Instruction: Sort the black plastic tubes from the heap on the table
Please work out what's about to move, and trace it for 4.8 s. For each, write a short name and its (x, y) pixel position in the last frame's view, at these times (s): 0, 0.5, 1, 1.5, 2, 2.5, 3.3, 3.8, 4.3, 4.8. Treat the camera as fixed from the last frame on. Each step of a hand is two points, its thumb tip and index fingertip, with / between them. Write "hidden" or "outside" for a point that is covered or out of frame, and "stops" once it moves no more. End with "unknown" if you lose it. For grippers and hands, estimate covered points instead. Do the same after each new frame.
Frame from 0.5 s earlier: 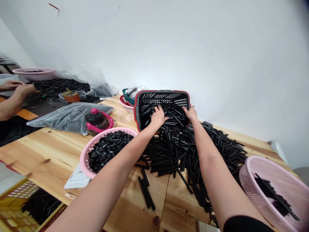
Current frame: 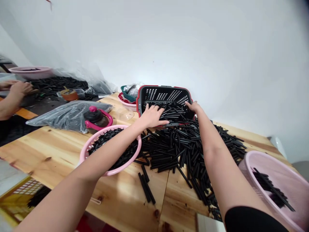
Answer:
bunch of black plastic tubes: hidden hidden (164, 150) (165, 147) (170, 143) (174, 140) (191, 129) (170, 92) (171, 107) hidden
left hand: (167, 123)/(162, 110) (155, 128)/(159, 111) (143, 206)/(158, 173) (166, 172)/(165, 144) (169, 157)/(168, 143) (168, 153)/(172, 142) (181, 140)/(188, 130) (163, 106)/(167, 94) (161, 109)/(156, 97) (165, 170)/(158, 151)
right hand: (185, 102)/(195, 102) (205, 107)/(206, 108) (175, 153)/(179, 132) (167, 152)/(168, 133) (171, 150)/(170, 134) (174, 148)/(173, 133) (193, 137)/(188, 121) (170, 98)/(171, 90) (183, 104)/(183, 100) (175, 138)/(177, 132)

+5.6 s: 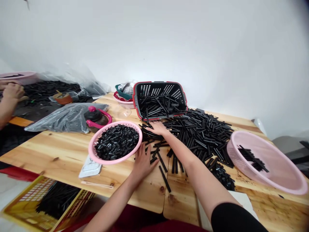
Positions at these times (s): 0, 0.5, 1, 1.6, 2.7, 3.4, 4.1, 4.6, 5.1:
bunch of black plastic tubes: (151, 137) (150, 137) (155, 138) (154, 145) (154, 141) (159, 134) (162, 91) (155, 97) hidden
left hand: (157, 158)/(150, 144) (158, 159)/(150, 144) (160, 155)/(148, 138) (157, 155)/(150, 139) (156, 148)/(153, 135) (155, 144)/(155, 131) (155, 149)/(153, 137) (154, 148)/(154, 138) (125, 170)/(118, 167)

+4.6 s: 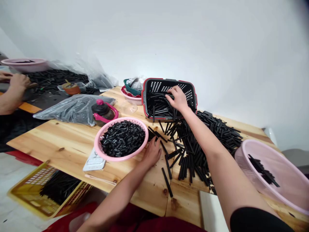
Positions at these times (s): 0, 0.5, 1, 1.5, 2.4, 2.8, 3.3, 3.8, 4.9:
bunch of black plastic tubes: hidden hidden (152, 134) (157, 141) (163, 138) (165, 141) (165, 141) (167, 136) (174, 97)
left hand: (160, 149)/(160, 139) (130, 169)/(123, 165) (112, 153)/(109, 153) (111, 149)/(109, 151) (166, 146)/(160, 129) (165, 144)/(160, 133) (165, 143)/(162, 138) (164, 140)/(163, 135) (168, 101)/(168, 89)
right hand: (166, 99)/(166, 95) (143, 145)/(144, 127) (155, 141)/(153, 135) (145, 137)/(145, 126) (165, 142)/(164, 130) (168, 151)/(165, 133) (170, 146)/(166, 136) (177, 141)/(176, 141) (181, 102)/(180, 95)

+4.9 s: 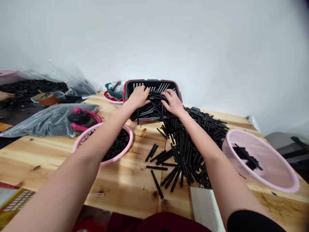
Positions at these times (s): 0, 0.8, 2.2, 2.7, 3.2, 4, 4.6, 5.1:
bunch of black plastic tubes: (164, 161) (173, 164) (168, 157) (165, 112) (158, 104) hidden hidden hidden
black plastic tube: hidden hidden (148, 173) (148, 173) (148, 173) (155, 149) (167, 146) hidden
left hand: (150, 102)/(149, 90) (167, 178)/(169, 155) unknown
right hand: (163, 102)/(162, 94) (199, 172)/(188, 164) (173, 162)/(168, 150) (172, 113)/(165, 105) (166, 104)/(162, 98) (174, 162)/(169, 152) (200, 156)/(196, 153) (218, 172)/(216, 167)

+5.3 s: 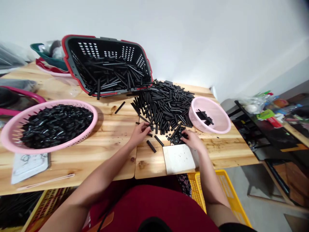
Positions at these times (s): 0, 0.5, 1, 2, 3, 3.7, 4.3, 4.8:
small black plastic cap: hidden (177, 130) (164, 122) (163, 120) (158, 126) (157, 127) (174, 125) hidden
left hand: (152, 127)/(150, 126) (153, 129)/(151, 128) (153, 129)/(154, 129) (155, 130)/(155, 132) (155, 132)/(156, 128) (154, 132)/(156, 127) (153, 131)/(155, 129) (154, 132)/(155, 131)
right hand: (182, 138)/(182, 133) (178, 132)/(175, 130) (164, 123)/(163, 122) (163, 125)/(163, 118) (161, 128)/(158, 125) (158, 131)/(157, 123) (173, 128)/(172, 126) (175, 135)/(174, 135)

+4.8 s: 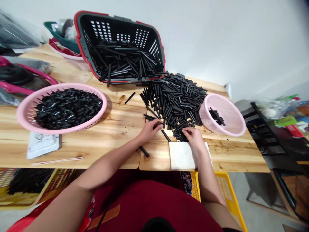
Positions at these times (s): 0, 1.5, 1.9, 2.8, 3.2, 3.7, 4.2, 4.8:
black plastic tube: (157, 125) (159, 126) (159, 127) (161, 128) (161, 128) (160, 129) (160, 129) (170, 127)
small black plastic cap: (182, 130) (166, 125) (166, 125) (168, 127) (168, 127) (167, 128) hidden hidden
left hand: (163, 126)/(163, 125) (165, 128)/(165, 128) (165, 129)/(166, 129) (166, 130)/(166, 128) (165, 130)/(166, 128) (166, 131)/(165, 130) (157, 136)/(160, 129) (155, 126)/(156, 123)
right hand: (183, 131)/(182, 131) (166, 128)/(166, 125) (166, 128)/(167, 123) (167, 130)/(167, 126) (166, 130)/(167, 127) (168, 131)/(167, 128) (167, 132)/(168, 128) (184, 132)/(185, 129)

